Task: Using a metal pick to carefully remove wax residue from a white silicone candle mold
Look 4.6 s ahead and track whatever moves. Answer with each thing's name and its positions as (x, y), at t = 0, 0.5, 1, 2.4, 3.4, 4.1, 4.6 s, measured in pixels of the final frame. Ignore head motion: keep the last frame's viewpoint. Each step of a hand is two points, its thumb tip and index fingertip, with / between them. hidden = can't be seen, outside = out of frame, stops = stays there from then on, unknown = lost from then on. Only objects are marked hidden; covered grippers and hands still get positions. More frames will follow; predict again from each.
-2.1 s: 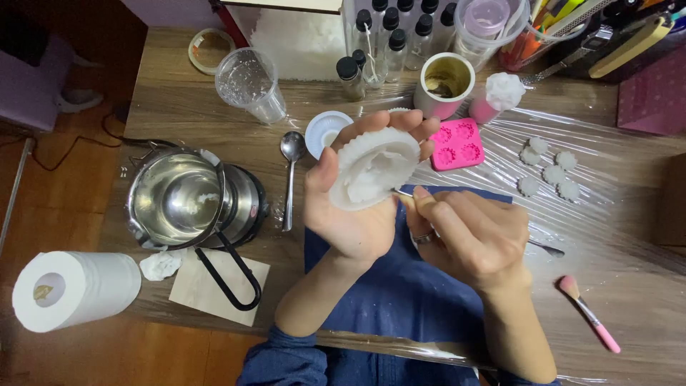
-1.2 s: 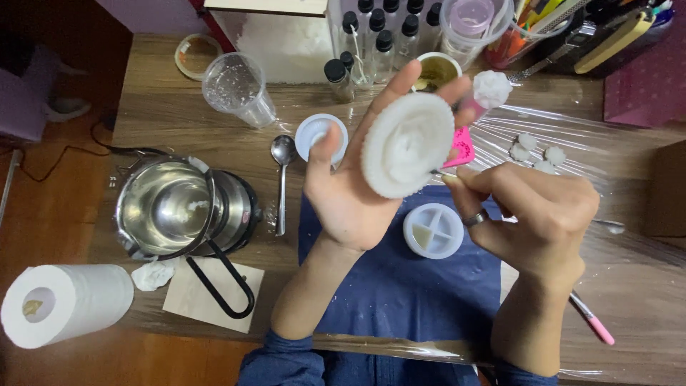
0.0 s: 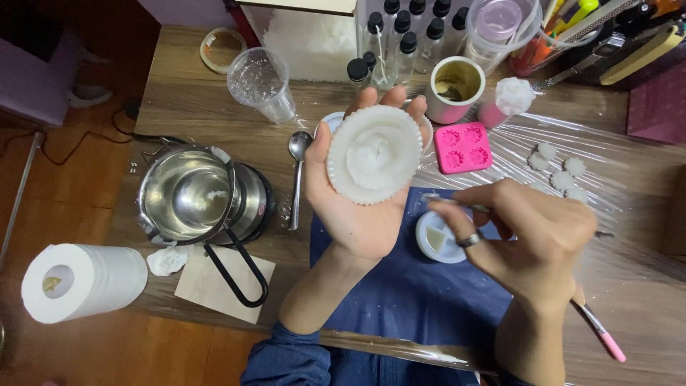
white scalloped silicone mold: (374, 154) (387, 175) (391, 180) (399, 175) (397, 169) (398, 175) (403, 177)
metal pick: (514, 216) (487, 225) (474, 222) (501, 228) (501, 231) hidden hidden
left hand: (321, 127)/(374, 93) (328, 162)/(384, 126) (332, 162)/(395, 135) (352, 138)/(419, 122) (359, 137)/(418, 113) (354, 167)/(393, 121) (362, 171)/(399, 124)
right hand: (430, 202)/(459, 210) (406, 227)/(425, 226) (406, 225)/(419, 222) (482, 222)/(413, 189) (466, 229)/(419, 186) (446, 240)/(397, 191) (441, 197)/(412, 175)

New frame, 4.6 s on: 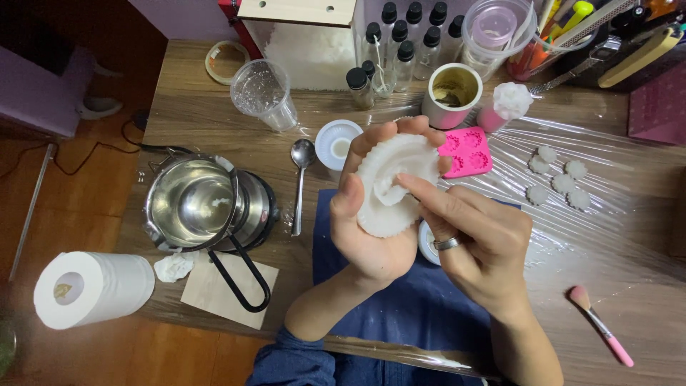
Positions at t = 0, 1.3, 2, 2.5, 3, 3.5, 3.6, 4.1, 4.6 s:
white scalloped silicone mold: (396, 184) (411, 192) (425, 203) (413, 122) (385, 87) (447, 168) (461, 179) (427, 188) (350, 135)
metal pick: hidden hidden (489, 237) (389, 204) (315, 180) hidden hidden hidden (376, 263)
small white wax flake: hidden (411, 195) (439, 209) (300, 223) hidden hidden hidden hidden hidden
left hand: (356, 179)/(391, 133) (384, 181)/(425, 141) (401, 194)/(453, 159) (384, 90)/(420, 73) (351, 57)/(378, 32) (435, 174)/(468, 137) (450, 185)/(484, 150) (413, 187)/(442, 147) (291, 115)/(349, 83)
right hand: (436, 203)/(407, 182) (432, 205)/(433, 188) (465, 211)/(463, 203) (322, 243)/(317, 228) (227, 202)/(199, 173) (427, 230)/(453, 185) (434, 220)/(456, 200) (435, 195)/(438, 203) (340, 252)/(333, 233)

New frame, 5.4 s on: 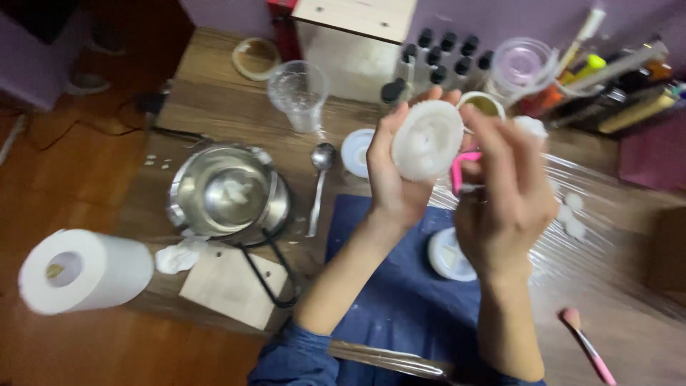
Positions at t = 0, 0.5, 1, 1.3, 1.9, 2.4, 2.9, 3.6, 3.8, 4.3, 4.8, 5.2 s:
white scalloped silicone mold: (428, 140) (453, 186) (464, 198) (461, 203) (449, 194) (456, 200) (406, 181) (381, 121) (398, 112) (453, 161) (467, 201) (462, 208)
metal pick: (488, 188) (540, 219) (540, 228) (547, 228) (540, 232) (543, 232) (482, 255) (303, 185) (404, 199) (539, 241) (518, 247) (506, 251)
long white wax strip: hidden hidden (450, 193) (445, 200) (436, 209) (441, 201) (393, 250) (284, 217) (243, 204) stops
left hand: (401, 108)/(436, 93) (430, 155)/(468, 142) (444, 173)/(483, 162) (436, 171)/(468, 166) (416, 168)/(454, 158) (433, 194)/(455, 171) (358, 181)/(394, 147) (341, 97)/(376, 79) (351, 90)/(389, 66) (415, 161)/(477, 113) (432, 204)/(488, 169) (426, 213)/(484, 179)
right hand: (495, 176)/(470, 115) (471, 181)/(475, 168) (486, 209)/(469, 192) (494, 206)/(467, 198) (485, 219)/(462, 212) (501, 219)/(471, 192) (439, 270)/(435, 260) (240, 192)/(201, 170) (403, 214)/(388, 181) (501, 214)/(503, 213) (488, 225)/(493, 232) (474, 230)/(478, 239)

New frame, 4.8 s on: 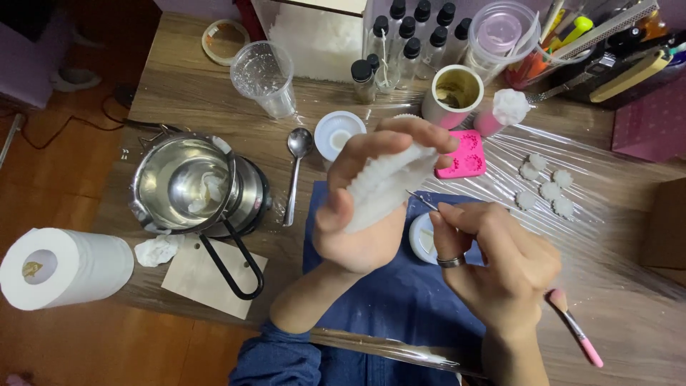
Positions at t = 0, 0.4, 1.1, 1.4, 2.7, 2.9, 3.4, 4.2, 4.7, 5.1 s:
white scalloped silicone mold: (388, 187) (384, 195) (372, 208) (372, 211) (384, 163) (383, 166) (392, 180) (382, 184) (372, 189) (372, 187)
metal pick: (474, 233) (461, 237) (451, 242) (450, 247) (499, 231) (495, 230) (473, 230) (463, 233) (455, 236) (458, 235)
left hand: (352, 192)/(409, 149) (346, 202)/(407, 161) (324, 231)/(388, 182) (322, 240)/(384, 189) (332, 156)/(391, 114) (335, 166)/(392, 123) (359, 197)/(411, 145) (337, 197)/(396, 147) (317, 204)/(378, 155) (315, 202)/(375, 151)
right hand: (443, 210)/(448, 217) (428, 216)/(433, 225) (411, 222)/(420, 235) (406, 227)/(414, 240) (455, 200)/(465, 210) (459, 195)/(459, 201) (434, 197)/(440, 210) (423, 202)/(425, 214) (410, 210)/(419, 218) (416, 206)/(419, 221)

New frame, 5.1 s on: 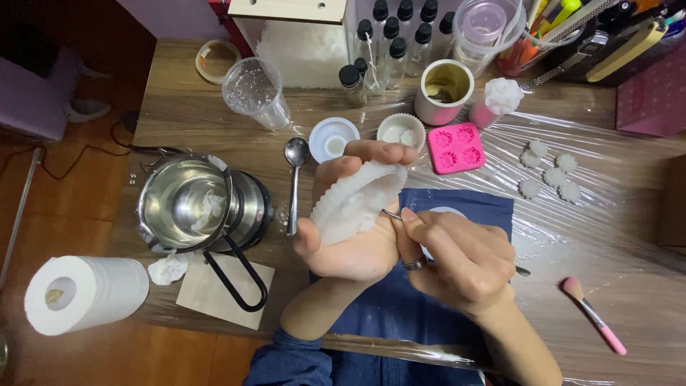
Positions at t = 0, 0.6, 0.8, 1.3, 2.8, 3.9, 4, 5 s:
white scalloped silicone mold: (358, 203) (419, 166) (438, 182) (396, 192) (367, 196) (382, 182) (378, 183) (398, 188)
metal pick: (454, 241) (504, 225) (552, 224) (501, 225) (462, 233) (478, 231) (477, 236) (517, 228)
left hand: (303, 221)/(356, 167) (353, 193)/(373, 77) (361, 149)/(469, 101) (365, 183)/(411, 154) (312, 190)/(368, 164) (350, 172)/(398, 144) (340, 172)/(390, 144) (362, 182)/(414, 148)
right hand: (410, 215)/(415, 229) (468, 207)/(454, 216) (496, 183)/(498, 216) (451, 193)/(461, 221) (418, 207)/(427, 236) (433, 203)/(437, 224) (422, 214)/(420, 218) (461, 191)/(459, 201)

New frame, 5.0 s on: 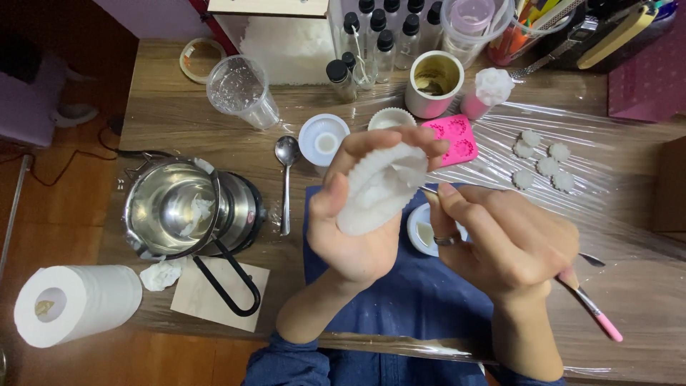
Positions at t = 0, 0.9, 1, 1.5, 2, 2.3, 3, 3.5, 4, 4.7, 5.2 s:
white scalloped silicone mold: (382, 188) (358, 189) (352, 190) (347, 196) (343, 201) (343, 205) (433, 169) (442, 169) (394, 179) (378, 185) (366, 195)
metal pick: (506, 223) (474, 233) (467, 235) (462, 234) (455, 233) (454, 235) (551, 212) (546, 211) (510, 220) (491, 223) (481, 226)
left hand: (344, 182)/(397, 146) (312, 181)/(359, 146) (307, 184)/(354, 148) (300, 198)/(343, 159) (294, 214)/(337, 164) (292, 220)/(337, 171) (342, 164)/(442, 102) (406, 189)/(453, 87) (364, 175)/(419, 128) (339, 187)/(390, 141) (324, 206)/(368, 156)
right hand: (449, 186)/(447, 197) (422, 199)/(421, 216) (416, 202)/(416, 214) (402, 205)/(413, 224) (401, 206)/(410, 228) (401, 209)/(408, 229) (488, 167)/(493, 200) (479, 173)/(486, 197) (444, 187)/(447, 184) (426, 193)/(431, 195) (416, 203)/(420, 203)

